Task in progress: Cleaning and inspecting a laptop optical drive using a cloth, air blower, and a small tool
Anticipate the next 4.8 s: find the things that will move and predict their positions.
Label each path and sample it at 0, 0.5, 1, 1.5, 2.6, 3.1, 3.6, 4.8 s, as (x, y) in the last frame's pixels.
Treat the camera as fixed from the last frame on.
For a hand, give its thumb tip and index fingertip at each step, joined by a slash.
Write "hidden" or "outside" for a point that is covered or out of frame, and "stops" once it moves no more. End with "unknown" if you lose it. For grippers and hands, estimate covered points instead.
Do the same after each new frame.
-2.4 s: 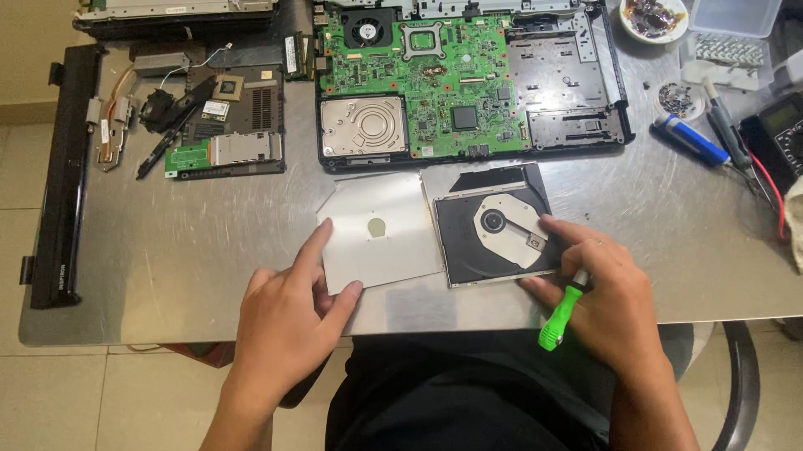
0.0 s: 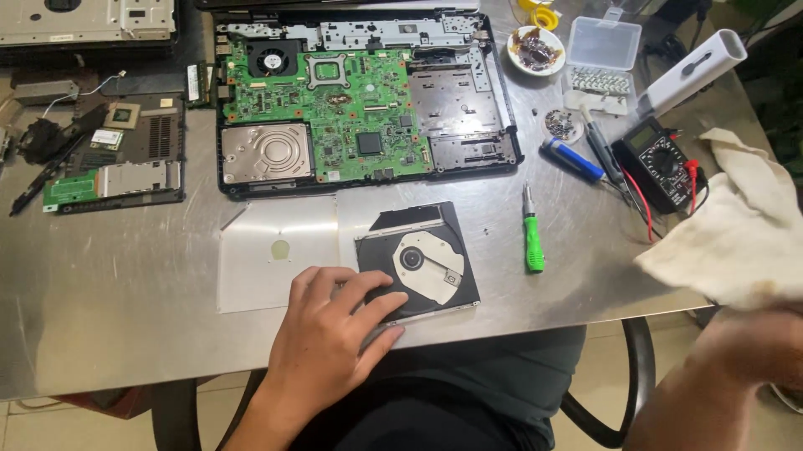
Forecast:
stained white cloth: hidden (539, 321) (537, 318) (546, 292) (507, 253) (505, 252) (557, 267) (527, 257)
left hand: (402, 326)/(400, 296) (411, 325)/(403, 292) (409, 326)/(401, 291) (409, 325)/(400, 291) (409, 323)/(355, 244) (408, 322)/(365, 240) (407, 326)/(369, 238) (399, 324)/(369, 244)

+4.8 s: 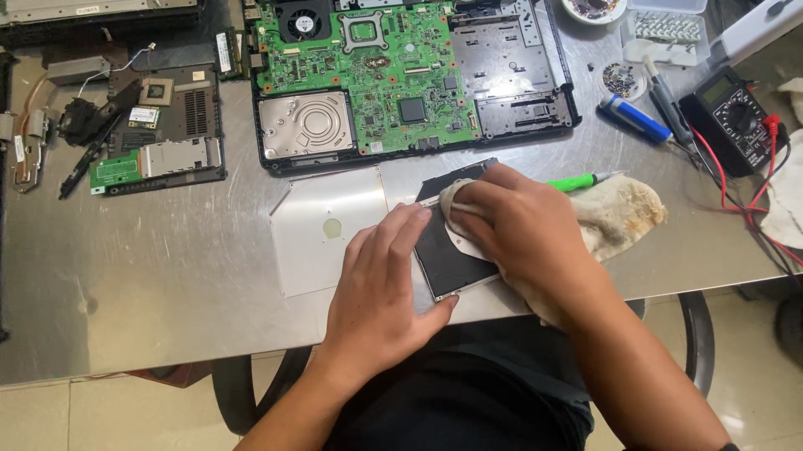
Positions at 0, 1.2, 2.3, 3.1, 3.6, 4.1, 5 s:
black optical drive: (462, 232) (469, 229) (465, 232) (471, 225) (471, 226) (471, 226) (473, 216)
green screwdriver: (578, 183) (578, 183) (578, 183) (578, 183) (570, 188) (651, 200) (551, 215)
stained white cloth: (596, 228) (607, 228) (613, 222) (678, 190) (710, 208) stops
left hand: (454, 299)/(427, 218) (454, 301)/(425, 216) (453, 301)/(426, 216) (442, 294)/(457, 245) (460, 300)/(467, 256) (463, 298)/(468, 255) (469, 295)/(469, 242)
right hand: (453, 217)/(460, 215) (485, 272)/(487, 266) (473, 208)/(482, 206) (700, 158)/(726, 142) (584, 198)/(579, 172) (608, 207)/(622, 200) (525, 223)/(524, 212)

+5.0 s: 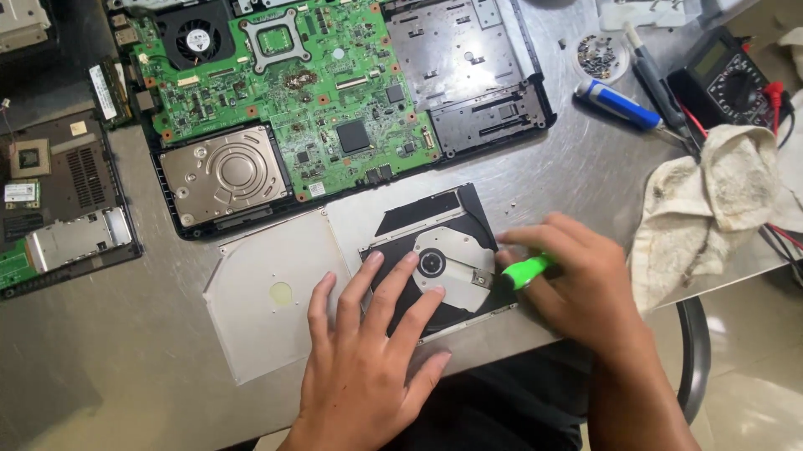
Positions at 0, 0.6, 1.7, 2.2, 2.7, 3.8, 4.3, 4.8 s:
black optical drive: (439, 263) (438, 259) (438, 249) (438, 255) (444, 282) stops
silver metal drive cover: (281, 294) (281, 294) (281, 294) (281, 294) (307, 311) (375, 314) (426, 280) (450, 272)
green screwdriver: (528, 268) (534, 232) (532, 233) (526, 242) (578, 238) (571, 186) stops
left hand: (446, 351)/(439, 294) (438, 332)/(439, 299) (410, 341)/(422, 273) (404, 304)/(413, 247) (370, 314)/(377, 235) (321, 256)/(333, 254) (337, 236)/(340, 201) (376, 300)/(395, 232)
right hand: (501, 256)/(499, 243) (521, 222)/(510, 212) (513, 212)/(520, 211) (508, 214)/(517, 215) (549, 210)/(539, 198) (587, 189)/(606, 158) (512, 330)/(511, 257) (519, 301)/(539, 228)

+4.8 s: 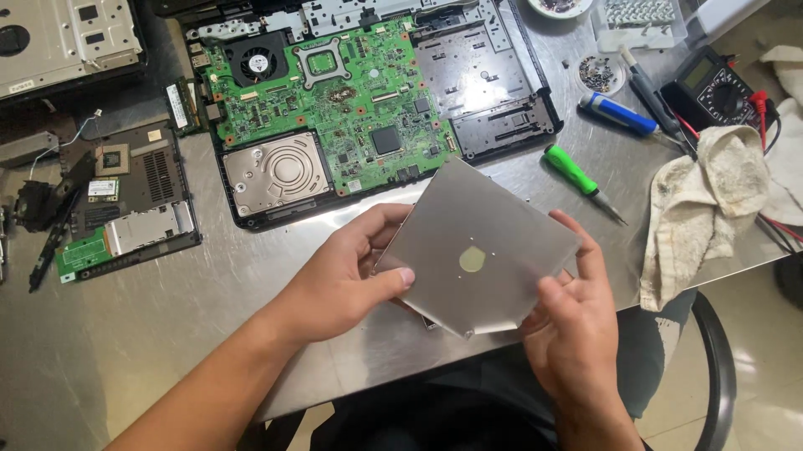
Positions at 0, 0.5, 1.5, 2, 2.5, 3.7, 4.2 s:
silver metal drive cover: (474, 253) (488, 345) (395, 276) (325, 293) (344, 301) (340, 295) (340, 295)
white handheld air blower: (725, 15) (725, 15) (725, 15) (725, 15) (725, 15) (755, 178) (648, 203)
left hand: (412, 274)/(426, 217) (433, 307)/(410, 318) (367, 234)/(363, 215) (313, 238)/(299, 245) (336, 246)/(331, 231) (400, 269)/(410, 225) (427, 303)/(433, 240)
right hand: (537, 275)/(552, 215) (557, 346)/(535, 332) (554, 256)/(565, 230) (686, 206)/(707, 199) (695, 200)/(708, 209) (796, 181)/(778, 156) (616, 219)/(633, 197)

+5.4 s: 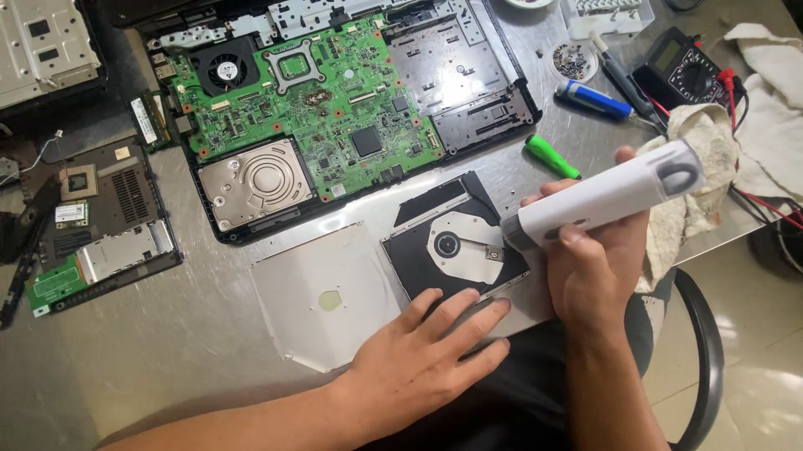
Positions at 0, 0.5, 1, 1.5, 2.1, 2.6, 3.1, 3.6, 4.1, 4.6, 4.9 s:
black optical drive: (454, 244) (449, 243) (433, 259) (428, 259) (439, 259) (453, 251) (455, 250) (455, 253) (456, 249) (460, 243) (462, 244)
white handheld air blower: (605, 194) (525, 162) (472, 205) (469, 216) (438, 210) (416, 199) (475, 182) (476, 210) (468, 236) (547, 223) (548, 254)
left hand: (480, 350)/(499, 346) (484, 356)/(490, 347) (479, 361)/(486, 349) (479, 358)/(479, 351) (476, 355)/(478, 353) (476, 353)/(476, 354) (474, 351)/(470, 356) (475, 350)/(470, 355) (475, 347)/(471, 353) (478, 350)/(475, 354) (476, 347)/(480, 353)
right hand: (564, 232)/(617, 160) (482, 202)/(530, 165) (442, 237)/(479, 187) (433, 272)/(423, 233) (424, 253)/(423, 206) (413, 241)/(437, 194) (449, 227)/(439, 190) (450, 252)/(431, 217) (447, 275)/(433, 237) (506, 263)/(556, 212) (508, 280)/(520, 242)

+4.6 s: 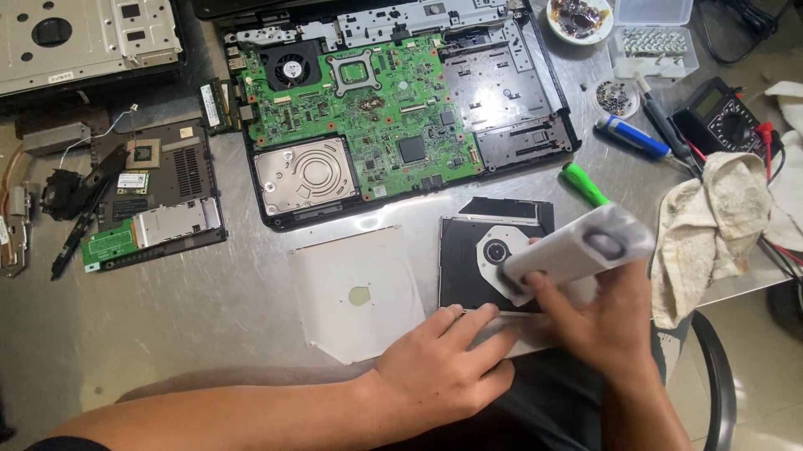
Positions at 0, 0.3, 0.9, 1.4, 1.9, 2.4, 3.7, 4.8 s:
white handheld air blower: (577, 248) (576, 278) (623, 263) (608, 218) (540, 218) (519, 211) (521, 220) (608, 205)
right hand: (533, 282)/(588, 238) (535, 298)/(550, 263) (560, 282)/(583, 252) (552, 242)/(614, 207) (505, 244)/(543, 205) (486, 251)/(519, 201) (483, 258)/(524, 209) (561, 235)/(626, 191)

